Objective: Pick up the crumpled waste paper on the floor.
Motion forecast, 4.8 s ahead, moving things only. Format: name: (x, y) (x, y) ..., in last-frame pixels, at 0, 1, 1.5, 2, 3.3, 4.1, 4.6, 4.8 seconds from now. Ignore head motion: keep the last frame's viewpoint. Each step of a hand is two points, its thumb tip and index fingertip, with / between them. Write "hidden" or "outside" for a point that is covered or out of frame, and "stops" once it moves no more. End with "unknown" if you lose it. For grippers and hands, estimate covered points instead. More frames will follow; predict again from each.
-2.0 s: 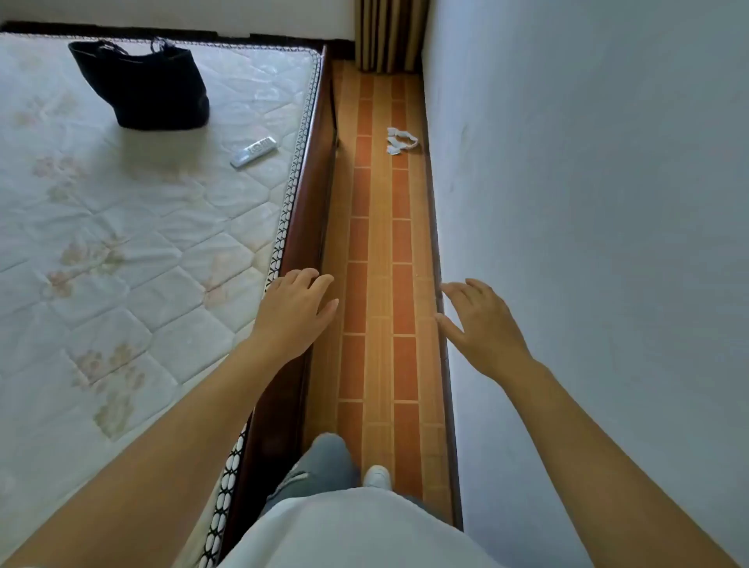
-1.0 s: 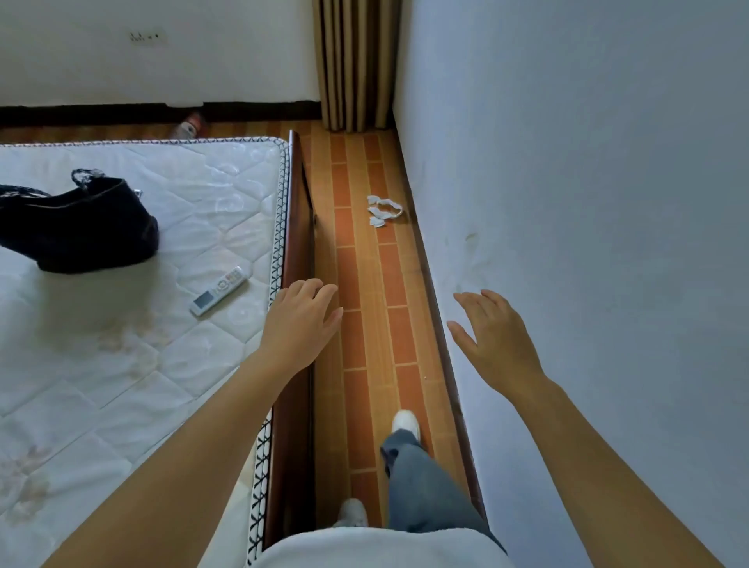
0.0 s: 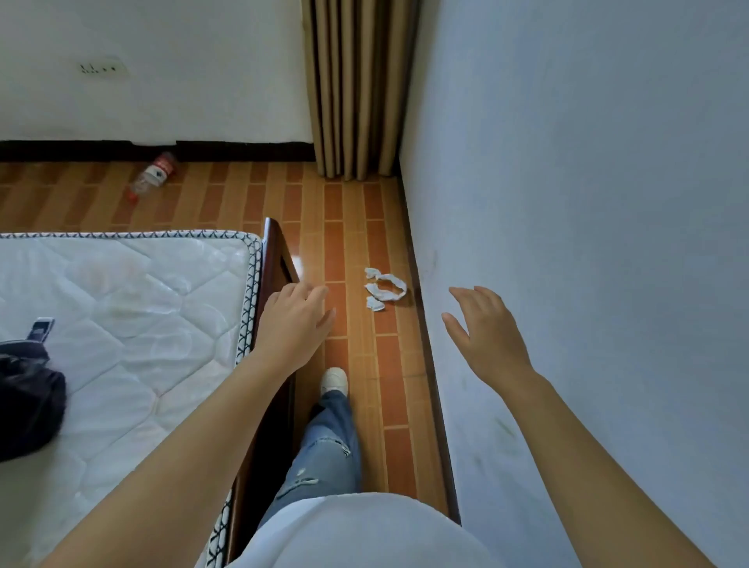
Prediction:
small crumpled white tissue: (374, 305) (374, 305) (374, 305) (374, 305) (375, 306) (398, 310) stops
left hand: (331, 310)/(323, 292) (355, 236)/(352, 231) (356, 292)/(355, 281) (357, 313)/(355, 298) (357, 329)/(353, 305) (363, 302)/(365, 295) (373, 301)/(376, 296) (368, 303)/(371, 301)
right hand: (445, 312)/(450, 290) (392, 244)/(400, 234) (391, 300)/(398, 290) (388, 312)/(394, 303) (382, 310)/(382, 310) (403, 313)/(403, 314) stops

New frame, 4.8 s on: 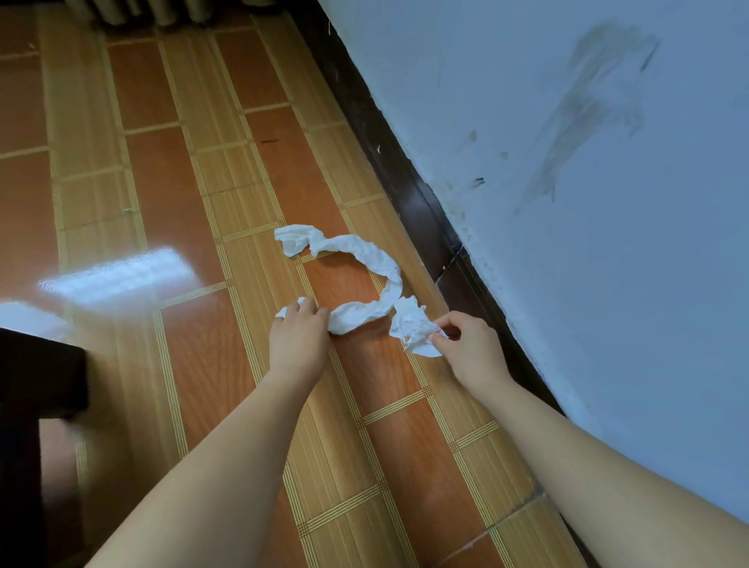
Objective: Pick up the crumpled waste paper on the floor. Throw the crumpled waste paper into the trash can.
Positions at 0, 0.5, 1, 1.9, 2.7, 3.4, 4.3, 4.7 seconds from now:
small crumpled white tissue: (415, 328) (413, 324) (722, 126) hidden hidden hidden hidden hidden
long twisted white tissue: (363, 272) (342, 261) (312, 205) hidden hidden hidden hidden hidden
left hand: (312, 330)/(317, 318) (280, 315)/(288, 309) (95, 106)/(190, 91) unknown
right hand: (429, 331)/(428, 331) (429, 329)/(426, 325) (725, 176)/(736, 182) unknown

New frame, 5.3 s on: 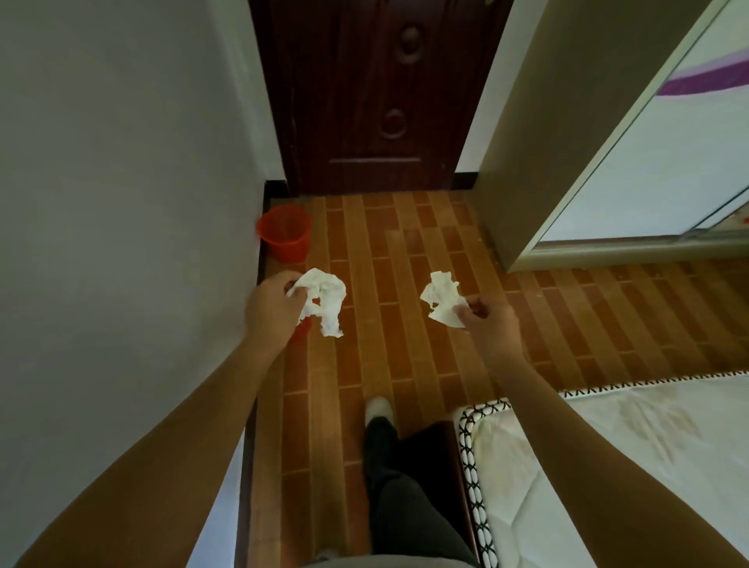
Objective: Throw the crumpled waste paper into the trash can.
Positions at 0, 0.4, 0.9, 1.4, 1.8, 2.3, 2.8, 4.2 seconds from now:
small crumpled white tissue: (444, 299) (443, 204) (413, 130) (376, 82) (349, 54) (318, 62) (293, 79) (289, 201)
long twisted white tissue: (325, 296) (357, 165) (342, 94) (328, 37) (329, 3) outside (295, 10) (302, 191)
left hand: (304, 282)/(301, 278) (326, 173)/(327, 174) (322, 108)/(322, 111) (307, 70)/(309, 74) (300, 64)/(298, 65) (296, 74)/(292, 76) (276, 93)/(272, 96) (287, 227)/(285, 230)
right hand: (457, 307)/(458, 302) (455, 192)/(455, 193) (420, 111)/(421, 115) (382, 67)/(382, 66) (357, 40)/(357, 40) (326, 50)/(324, 52) (298, 68)/(299, 69) (292, 195)/(292, 197)

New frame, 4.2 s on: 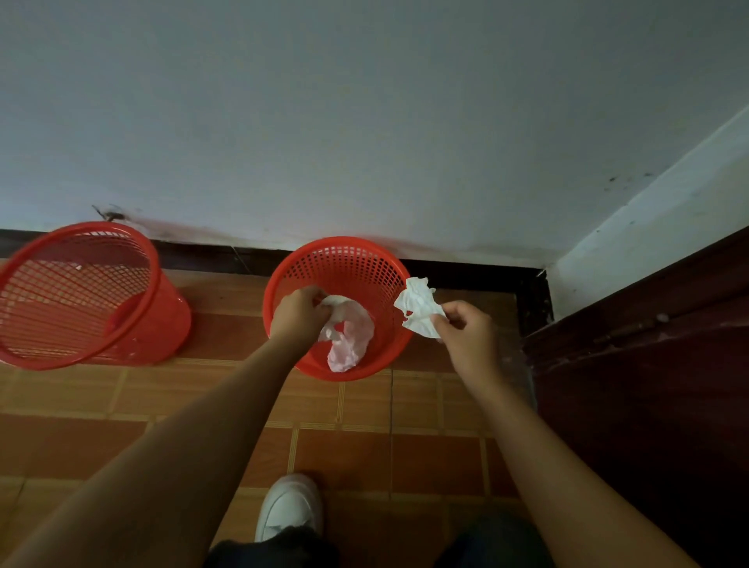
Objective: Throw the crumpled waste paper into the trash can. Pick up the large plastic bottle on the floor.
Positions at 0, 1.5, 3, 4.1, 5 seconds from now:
small crumpled white tissue: (420, 308) (353, 323) hidden hidden hidden
left hand: (325, 302)/(326, 300) (271, 326)/(266, 301) unknown
right hand: (433, 315)/(427, 315) (361, 321)/(352, 312) unknown

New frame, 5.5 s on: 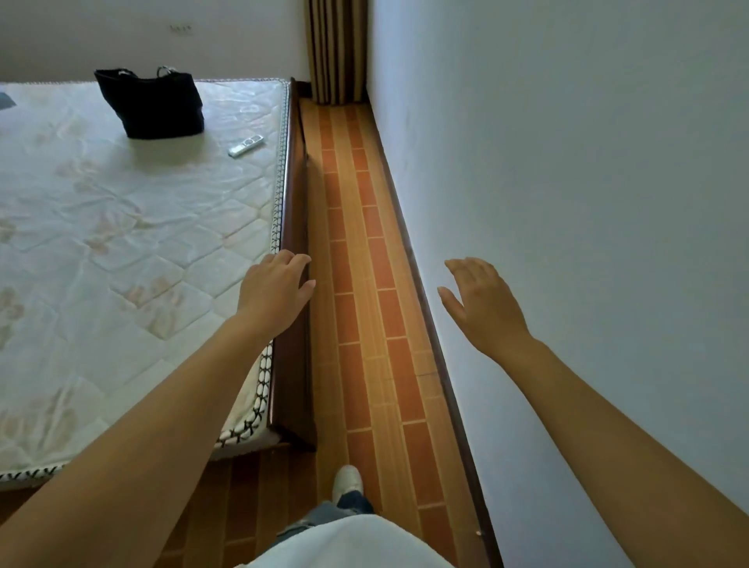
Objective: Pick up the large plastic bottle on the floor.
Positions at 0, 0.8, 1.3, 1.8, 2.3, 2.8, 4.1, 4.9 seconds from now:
left hand: (313, 277)/(305, 254) (344, 116)/(338, 108) (337, 70)/(331, 64) (317, 32)/(314, 26) (313, 9)/(309, 4) outside outside outside
right hand: (442, 288)/(448, 264) (412, 105)/(416, 100) (392, 57)/(395, 55) (372, 19)/(375, 16) outside outside outside outside

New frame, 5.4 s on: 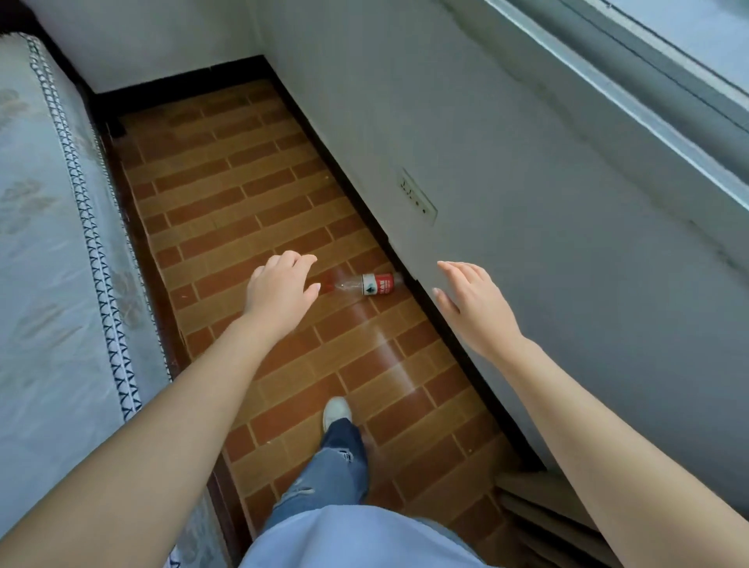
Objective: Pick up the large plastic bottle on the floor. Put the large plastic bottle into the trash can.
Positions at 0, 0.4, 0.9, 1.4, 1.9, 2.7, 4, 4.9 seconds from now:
large clear plastic bottle with red cap: (367, 285) (367, 285) (367, 285) (367, 285) (367, 285) (366, 288) (368, 286) (362, 204)
left hand: (318, 277)/(312, 251) (314, 226)/(311, 209) (331, 298)/(327, 283) (340, 325)/(335, 309) (344, 336)/(334, 315) (346, 339)/(334, 315) (346, 302)/(331, 287) (286, 226)/(280, 199)
right hand: (436, 288)/(440, 262) (393, 235)/(401, 215) (376, 295)/(381, 278) (371, 310)/(374, 292) (369, 297)/(370, 277) (370, 297)/(370, 276) (369, 300)/(376, 276) (372, 230)/(386, 191)

